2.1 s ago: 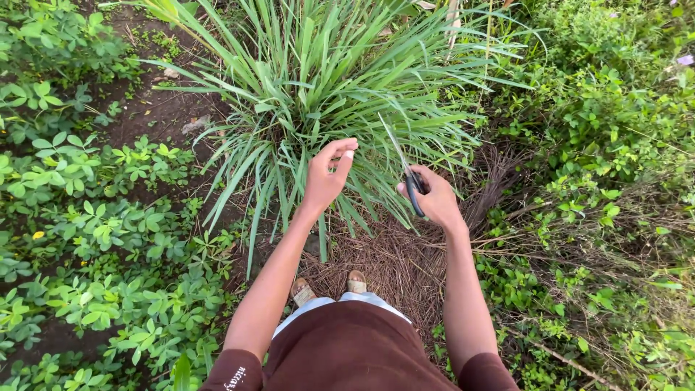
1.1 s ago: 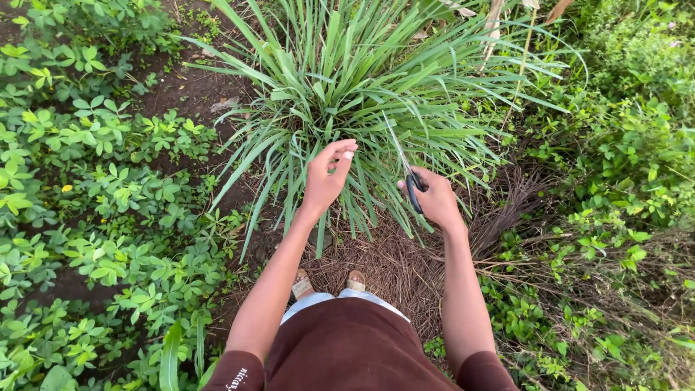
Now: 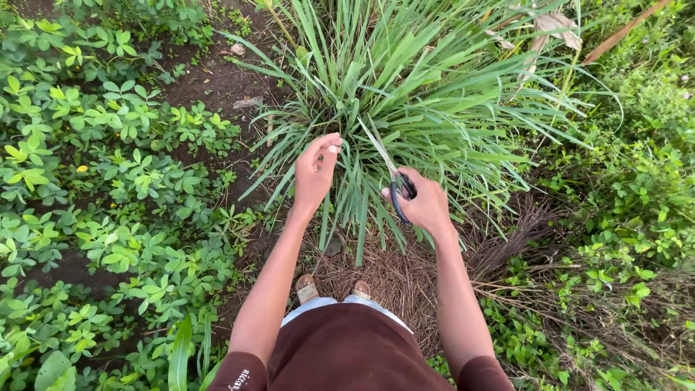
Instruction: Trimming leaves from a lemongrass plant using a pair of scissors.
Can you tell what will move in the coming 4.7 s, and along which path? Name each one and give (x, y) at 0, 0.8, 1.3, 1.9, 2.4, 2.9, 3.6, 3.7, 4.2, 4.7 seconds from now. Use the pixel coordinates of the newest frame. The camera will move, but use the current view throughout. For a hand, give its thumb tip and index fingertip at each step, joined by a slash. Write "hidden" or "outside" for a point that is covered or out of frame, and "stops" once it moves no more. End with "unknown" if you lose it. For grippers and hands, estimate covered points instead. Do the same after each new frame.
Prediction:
black-handled scissors: (393, 172) (382, 165) (405, 169) (416, 178) (432, 187) (467, 198) (505, 223) (504, 228) (500, 230) (494, 225)
left hand: (335, 149)/(336, 136) (325, 142)/(329, 129) (348, 145)/(353, 133) (365, 153)/(369, 140) (380, 158)/(383, 145) (419, 166)/(422, 153) (473, 184)/(478, 173) (475, 189)/(479, 178) (478, 197)/(481, 187) (467, 195)/(472, 183)
right hand: (381, 193)/(398, 172) (373, 179)/(385, 166) (394, 187)/(410, 170) (405, 198)/(422, 179) (423, 201)/(434, 200) (459, 213)/(466, 201) (496, 235)/(504, 225) (495, 240)/(505, 230) (490, 242)/(500, 234) (485, 233)/(491, 230)

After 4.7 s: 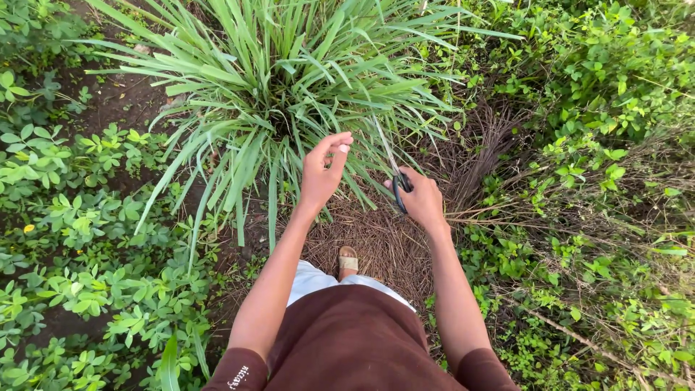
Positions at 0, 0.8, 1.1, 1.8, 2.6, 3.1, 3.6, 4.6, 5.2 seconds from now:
black-handled scissors: (395, 169) (365, 174) (353, 183) (339, 180) (315, 177) (310, 176) (298, 161) (264, 169) (236, 186)
left hand: (346, 149)/(349, 134) (306, 137)/(309, 123) (294, 142)/(297, 126) (279, 145)/(283, 130) (242, 145)/(244, 129) (247, 148)/(250, 132) (236, 146)/(238, 130) (172, 152)/(174, 138) (170, 160)/(171, 145)
right hand: (385, 182)/(397, 175) (354, 193)/(370, 175) (343, 204)/(361, 184) (327, 196)/(345, 180) (302, 198)/(325, 176) (298, 201)/(322, 178) (285, 183)/(310, 161) (254, 194)/(275, 170) (227, 215)/(247, 185)

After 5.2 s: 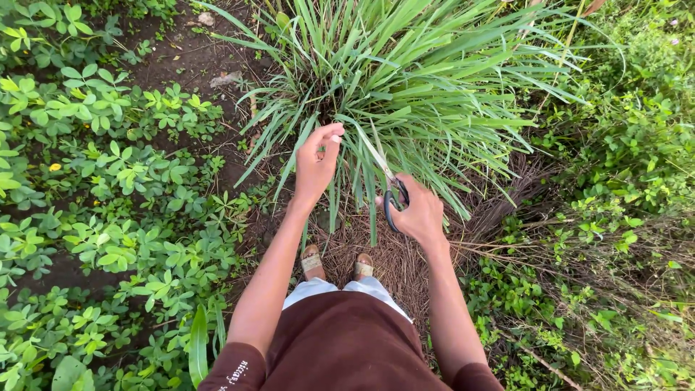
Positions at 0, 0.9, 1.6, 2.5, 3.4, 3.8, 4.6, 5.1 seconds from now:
black-handled scissors: (389, 176) (387, 152) (378, 128) (387, 143) (392, 141) (409, 146) (412, 126) (436, 134)
left hand: (338, 138)/(340, 126) (333, 119)/(336, 106) (322, 105)/(326, 90) (332, 116)/(336, 103) (332, 116)/(336, 102) (352, 112)/(357, 99) (353, 112)/(356, 98) (381, 122)/(383, 108)
right hand: (376, 200)/(396, 177) (374, 174)/(394, 156) (365, 148)/(386, 131) (373, 164)/(393, 148) (381, 158)/(396, 148) (396, 163)/(410, 147) (400, 145)/(418, 131) (429, 152)/(438, 141)

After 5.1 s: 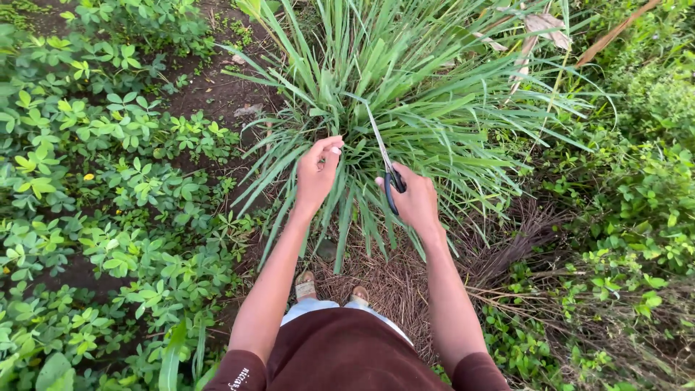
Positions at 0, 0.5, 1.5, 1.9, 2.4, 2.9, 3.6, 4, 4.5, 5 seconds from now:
black-handled scissors: (387, 164) (391, 169) (336, 136) (345, 146) (389, 177) (384, 148) (369, 118) (364, 115) (357, 105) (360, 108)
left hand: (337, 150)/(340, 138) (332, 158)/(331, 144) (275, 121)/(280, 110) (288, 124)/(293, 114) (326, 140)/(330, 129) (316, 113)/(323, 101) (310, 65)/(320, 58) (310, 66)/(319, 57) stops
right hand: (377, 181)/(391, 171) (384, 190)/(393, 171) (321, 150)/(343, 140) (332, 161)/(346, 157) (375, 195)/(388, 182) (370, 165)/(388, 154) (354, 127)/(369, 123) (345, 126)/(369, 119) (339, 117)/(362, 114) (344, 118)/(361, 118)

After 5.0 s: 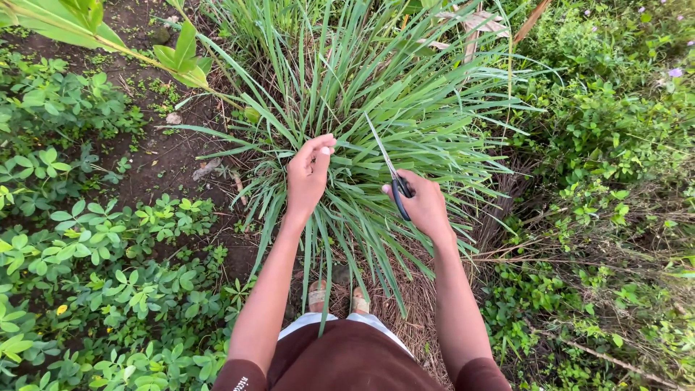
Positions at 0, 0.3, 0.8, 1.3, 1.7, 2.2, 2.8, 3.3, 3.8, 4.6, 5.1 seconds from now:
black-handled scissors: (393, 173) (411, 174) (445, 192) (465, 200) (467, 195) (462, 181) (467, 198) (459, 207) (457, 198) (452, 197) (433, 185)
left hand: (328, 150)/(331, 137) (343, 148)/(347, 135) (385, 154)/(390, 142) (413, 160)/(420, 148) (426, 158)/(430, 147) (428, 162)/(433, 150) (435, 167)/(439, 156) (431, 173)/(436, 161) (412, 168)/(416, 157) (400, 159)/(404, 147) (384, 152)/(387, 138)
right hand: (384, 188)/(394, 180) (400, 190)/(412, 176) (431, 206)/(449, 191) (452, 213)/(469, 202) (455, 210)/(468, 197) (452, 196)/(460, 190) (456, 213)/(467, 201) (446, 218)/(459, 210) (446, 211)/(454, 205) (441, 212)/(450, 202) (421, 201)/(436, 186)

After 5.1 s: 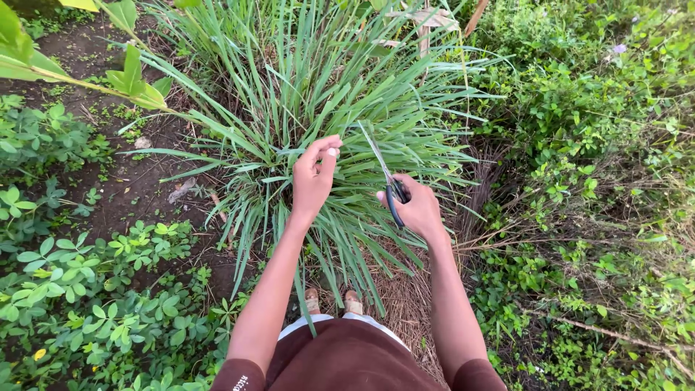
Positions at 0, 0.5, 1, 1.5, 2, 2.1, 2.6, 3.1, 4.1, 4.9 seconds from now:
black-handled scissors: (389, 179) (389, 178) (389, 179) (391, 178) (382, 177) (380, 176) (380, 176) (377, 168) (370, 160) (411, 175)
left hand: (334, 152)/(337, 138) (327, 151)/(330, 138) (334, 154)/(336, 140) (329, 148)/(331, 134) (320, 141)/(323, 126) (320, 141)/(323, 127) (319, 141)/(322, 127) (313, 138)/(315, 124) (308, 139)/(311, 125) (360, 150)/(361, 136)
right hand: (378, 196)/(393, 180) (380, 197)/(392, 179) (379, 196)/(393, 182) (381, 196)/(392, 180) (368, 199)/(389, 180) (367, 198)/(387, 180) (369, 192)/(385, 181) (364, 187)/(384, 170) (358, 175)/(371, 167) (403, 191)/(405, 181)

